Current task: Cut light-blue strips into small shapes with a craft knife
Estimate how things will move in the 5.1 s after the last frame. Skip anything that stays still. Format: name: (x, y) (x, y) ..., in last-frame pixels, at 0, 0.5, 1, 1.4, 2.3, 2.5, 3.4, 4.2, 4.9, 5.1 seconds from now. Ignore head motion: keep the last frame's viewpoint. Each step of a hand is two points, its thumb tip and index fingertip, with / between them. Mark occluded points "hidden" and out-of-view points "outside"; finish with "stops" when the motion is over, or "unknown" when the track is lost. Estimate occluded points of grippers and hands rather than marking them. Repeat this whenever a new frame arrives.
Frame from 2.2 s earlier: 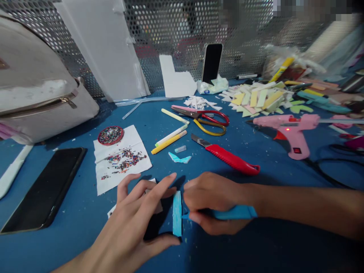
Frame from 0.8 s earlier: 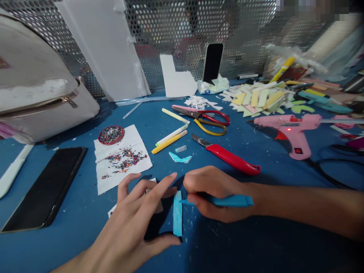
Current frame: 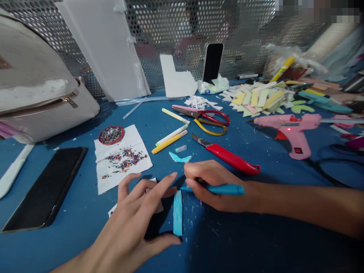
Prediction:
blue marker pen: (214, 190) (214, 189) (221, 175) (223, 178) (223, 206) (228, 207) (221, 212) stops
light-blue rectangular strip: (178, 214) (178, 214) (179, 217) (181, 221) (181, 226) stops
left hand: (182, 235)/(174, 176) (182, 235)/(174, 176) (170, 228)/(184, 185) (166, 226)/(187, 188) (164, 214)/(172, 212) (166, 215)/(173, 212) (168, 216)/(175, 210) stops
right hand: (188, 188)/(200, 190) (188, 186)/(200, 189) (194, 161)/(209, 175) (195, 164)/(208, 176) (199, 226)/(196, 209) (196, 212)/(208, 223) (192, 216)/(213, 216) stops

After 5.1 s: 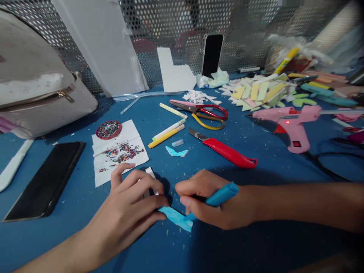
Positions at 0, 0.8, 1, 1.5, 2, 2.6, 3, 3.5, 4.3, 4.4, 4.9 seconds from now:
blue marker pen: (212, 202) (210, 199) (213, 197) (211, 208) (208, 210) (209, 205) (208, 204) (205, 205) (208, 202) (205, 204) (208, 202)
right hand: (184, 205)/(204, 208) (180, 219)/(182, 209) (186, 226)/(186, 214) (181, 207)/(201, 209) (180, 210)/(202, 211) (181, 208)/(203, 211) (182, 208)/(203, 211) (182, 208)/(203, 210) (180, 205)/(202, 206) stops

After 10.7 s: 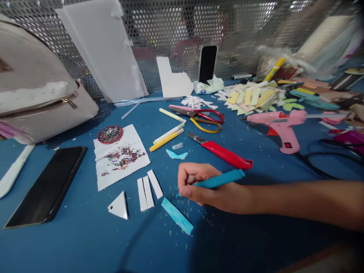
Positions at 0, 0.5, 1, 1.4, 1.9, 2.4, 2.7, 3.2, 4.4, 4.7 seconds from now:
blue marker pen: (212, 183) (210, 190) (212, 183) (214, 182) (208, 192) (215, 203) (215, 207) (214, 204) (209, 198) (210, 195)
light-blue rectangular strip: (177, 216) (178, 214) (184, 212) (184, 213) (179, 213) stops
right hand: (178, 200)/(187, 193) (180, 191)/(177, 192) (183, 182)/(181, 187) (190, 177)/(187, 182) (186, 192)/(185, 193) (189, 205)/(193, 207) (190, 208)/(192, 211) (189, 205)/(190, 208) (186, 200)/(196, 205) (182, 199)/(200, 200)

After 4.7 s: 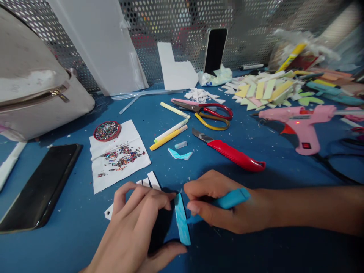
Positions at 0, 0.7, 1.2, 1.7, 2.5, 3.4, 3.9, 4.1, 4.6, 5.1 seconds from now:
blue marker pen: (220, 206) (217, 201) (214, 198) (217, 198) (216, 195) (212, 191) stops
right hand: (187, 210)/(207, 211) (187, 201)/(210, 210) (186, 203)/(207, 209) (184, 201)/(207, 208) (183, 196)/(206, 204) (183, 190)/(203, 202) (181, 190)/(201, 202) (181, 189)/(201, 201) (180, 187)/(200, 200) (181, 187)/(204, 199)

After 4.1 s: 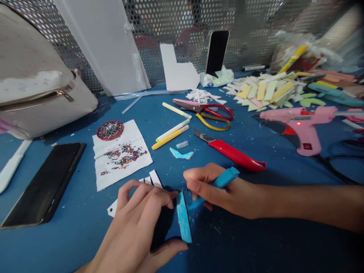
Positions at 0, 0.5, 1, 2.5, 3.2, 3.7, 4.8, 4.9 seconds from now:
blue marker pen: (214, 188) (214, 187) (214, 186) (212, 183) (212, 184) (211, 181) (214, 180) (214, 181)
right hand: (183, 187)/(202, 199) (182, 185)/(202, 198) (183, 185)/(205, 197) (184, 179)/(202, 196) (184, 180)/(201, 195) (184, 180)/(202, 193) (186, 177)/(202, 190) (186, 175)/(202, 190)

